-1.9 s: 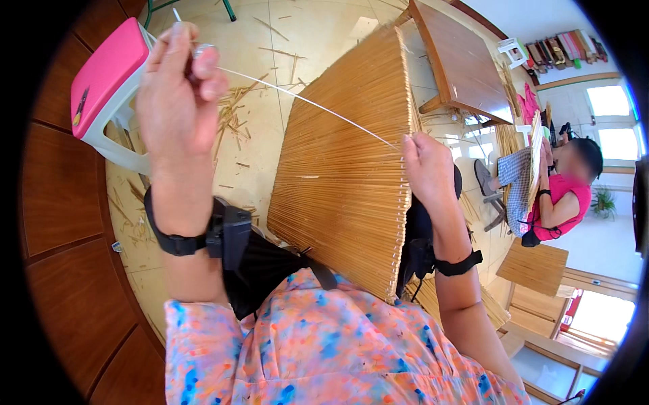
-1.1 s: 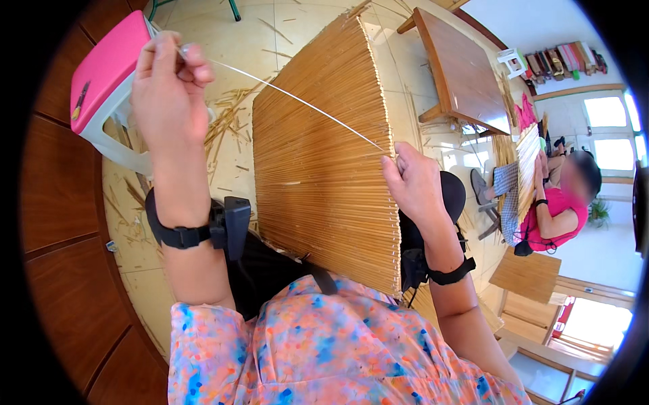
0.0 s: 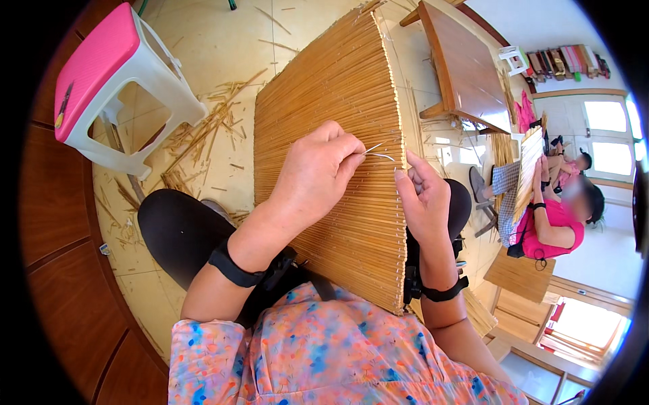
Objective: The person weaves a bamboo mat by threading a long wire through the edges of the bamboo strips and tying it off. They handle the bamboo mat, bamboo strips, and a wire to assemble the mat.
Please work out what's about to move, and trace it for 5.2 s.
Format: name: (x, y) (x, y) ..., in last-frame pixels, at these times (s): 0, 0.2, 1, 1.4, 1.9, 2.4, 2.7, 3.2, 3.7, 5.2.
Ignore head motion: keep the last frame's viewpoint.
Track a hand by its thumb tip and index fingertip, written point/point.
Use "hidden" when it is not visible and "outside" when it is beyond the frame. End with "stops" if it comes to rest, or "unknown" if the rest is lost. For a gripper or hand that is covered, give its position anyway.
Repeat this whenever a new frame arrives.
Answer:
woven bamboo mat: (330, 152) (330, 152) (328, 146) (328, 146) (329, 146) (329, 146) (330, 143) (320, 169) (268, 160) (254, 157)
long white wire with needle: (378, 153) (381, 154) (382, 157) (381, 157) (380, 156) (380, 157) (364, 155) (308, 160) (228, 183) (236, 211)
left hand: (358, 157)/(360, 153) (363, 160)/(364, 155) (356, 167)/(363, 159) (353, 167)/(361, 159) (358, 164)/(360, 162) (348, 166)/(358, 159) (329, 163)/(341, 157) (293, 166)/(304, 157) (189, 193)/(200, 183) (183, 195)/(185, 195)
right hand: (393, 175)/(400, 150) (394, 178)/(400, 153) (392, 176)/(398, 155) (392, 174)/(397, 163) (394, 178)/(397, 166) (391, 177)/(395, 167) (378, 176)/(386, 167) (329, 179)/(343, 172) (260, 240)/(267, 186) (249, 250)/(249, 185)

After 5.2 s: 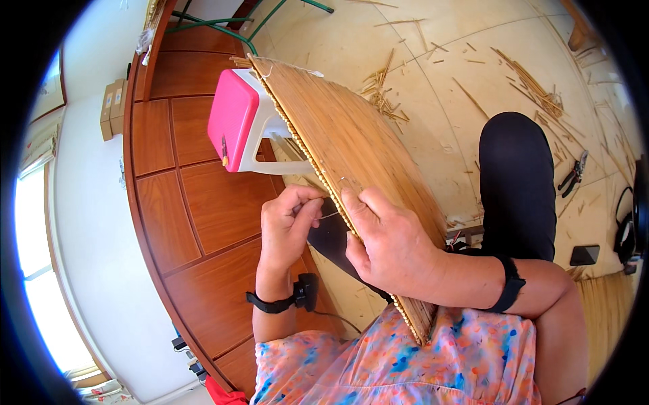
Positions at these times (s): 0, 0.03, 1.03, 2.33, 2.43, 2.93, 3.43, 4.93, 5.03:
woven bamboo mat: (350, 167) (350, 167) (375, 157) (377, 200) (374, 202) (327, 205) (358, 190) (376, 181) (379, 183)
long white wire with needle: (329, 215) (328, 215) hidden (414, 103) (414, 103) (414, 103) (357, 107) (289, 262) (286, 258)
left hand: (315, 199)/(317, 199) (316, 199)/(318, 199) (403, 292)/(383, 253) (255, 230)/(247, 204) (245, 226)/(239, 200) (205, 213)/(199, 190) (315, 159)/(289, 168) (239, 342)/(235, 337) (228, 336)/(226, 333)
right hand: (355, 239)/(347, 191) (354, 239)/(348, 191) (384, 195)/(385, 156) (433, 66)/(418, 21) (431, 86)/(426, 52) (357, 117)/(350, 94) (349, 117)/(352, 87) (367, 126)/(372, 98) (371, 126)/(376, 99)

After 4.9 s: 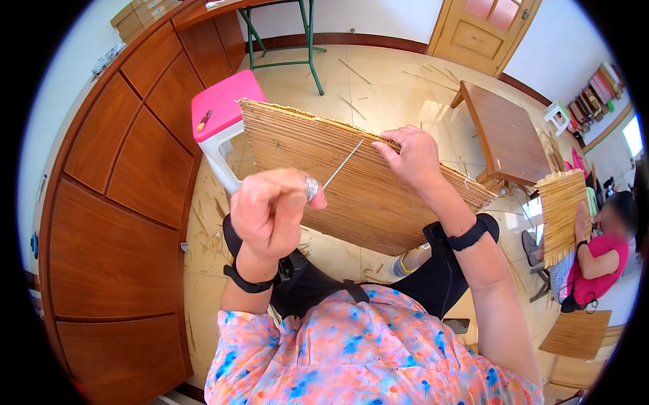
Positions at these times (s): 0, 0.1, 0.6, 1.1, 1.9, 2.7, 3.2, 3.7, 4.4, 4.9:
woven bamboo mat: (355, 180) (353, 184) (345, 196) (337, 192) (325, 212) (348, 213) (363, 208) (285, 152) (284, 161) (296, 169)
long white wire with needle: (342, 165) (343, 162) (305, 168) (301, 211) (314, 280) (329, 258) stops
left hand: (292, 187)/(287, 183) (301, 170)/(297, 168) (241, 168)/(248, 161) (233, 241)/(238, 245) (309, 283)/(311, 280) (268, 243)/(267, 197) (240, 273)/(240, 262) (189, 242)/(187, 237) (237, 262)/(238, 250) (267, 248)/(264, 225)
right hand: (375, 146)/(381, 138) (373, 149)/(380, 141) (362, 166)/(369, 158) (358, 184)/(365, 176) (353, 246)/(351, 231) (394, 235)/(385, 218) (472, 251)/(466, 240) (355, 198)/(343, 188) (345, 236)/(344, 231) (337, 212)/(334, 218)

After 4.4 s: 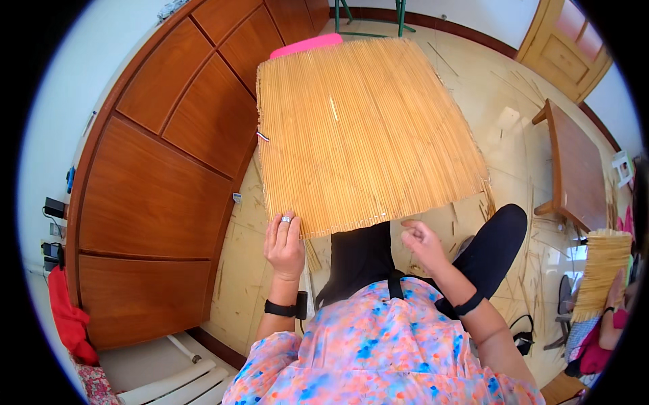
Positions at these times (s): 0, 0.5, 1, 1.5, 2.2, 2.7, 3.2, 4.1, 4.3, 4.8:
woven bamboo mat: (365, 137) (375, 148) (374, 156) (372, 158) (373, 141) (375, 135) (378, 149) (375, 134) (372, 133) (372, 141)
long white wire with needle: (388, 249) (388, 249) (388, 249) (388, 249) (388, 249) (388, 249) hidden hidden (380, 218) (373, 216)
left hand: (290, 230)/(295, 219) (329, 225)/(332, 200) (378, 219)/(380, 212) (372, 214)/(372, 210) (368, 222)/(372, 217) (362, 212)/(363, 202) (367, 216)/(375, 209) (383, 216)/(380, 214) (379, 214)/(376, 213) (371, 209)/(372, 210)
right hand: (408, 230)/(408, 224) (407, 204)/(402, 208) (404, 205)/(398, 212) (404, 203)/(397, 212) (405, 208)/(398, 216) (407, 209)/(401, 218) (405, 205)/(398, 211) (405, 210)/(399, 215) (405, 211)/(400, 216) (400, 233)/(404, 244)

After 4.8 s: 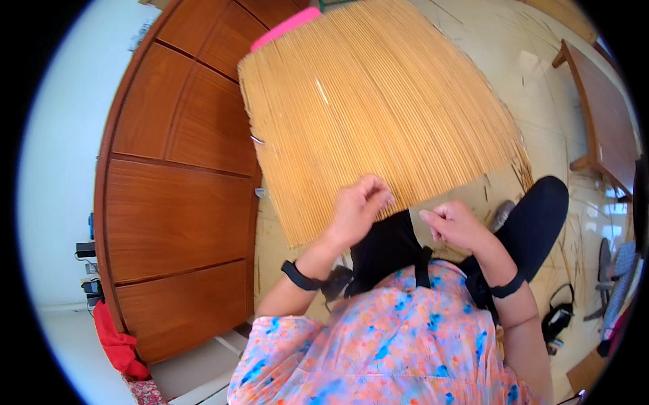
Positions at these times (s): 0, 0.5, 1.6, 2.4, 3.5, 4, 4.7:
woven bamboo mat: (373, 116) (360, 122) (373, 108) (364, 113) (362, 133) (360, 134) (360, 139)
left hand: (385, 194)/(386, 195) (388, 193)/(387, 190) (385, 205)/(381, 203) (387, 208)/(384, 204) (368, 207)/(370, 195) (371, 205)/(372, 195) (369, 209)/(370, 201)
right hand: (422, 216)/(428, 227) (396, 198)/(399, 193) (437, 209)/(425, 207) (434, 192)/(425, 188) (389, 200)/(389, 194) (384, 202)/(385, 198) (384, 208)/(386, 204)

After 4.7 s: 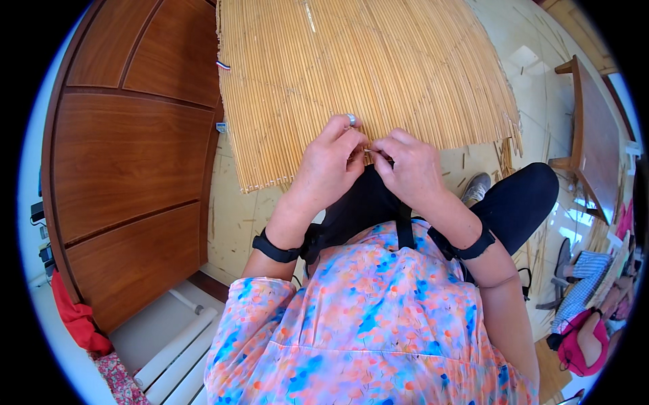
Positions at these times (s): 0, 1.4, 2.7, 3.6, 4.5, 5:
long white wire with needle: (368, 151) (367, 153) (370, 154) (370, 153) (363, 162) (359, 161)
left hand: (358, 152)/(361, 144) (356, 150)/(357, 144) (358, 150)/(356, 143) (361, 153)/(359, 146) (345, 164)/(349, 157) (344, 159)/(345, 155)
right hand: (374, 155)/(377, 150) (376, 156)/(380, 154) (374, 159)/(378, 153) (377, 158)/(382, 155) (388, 171)/(394, 164) (380, 161)/(377, 154)

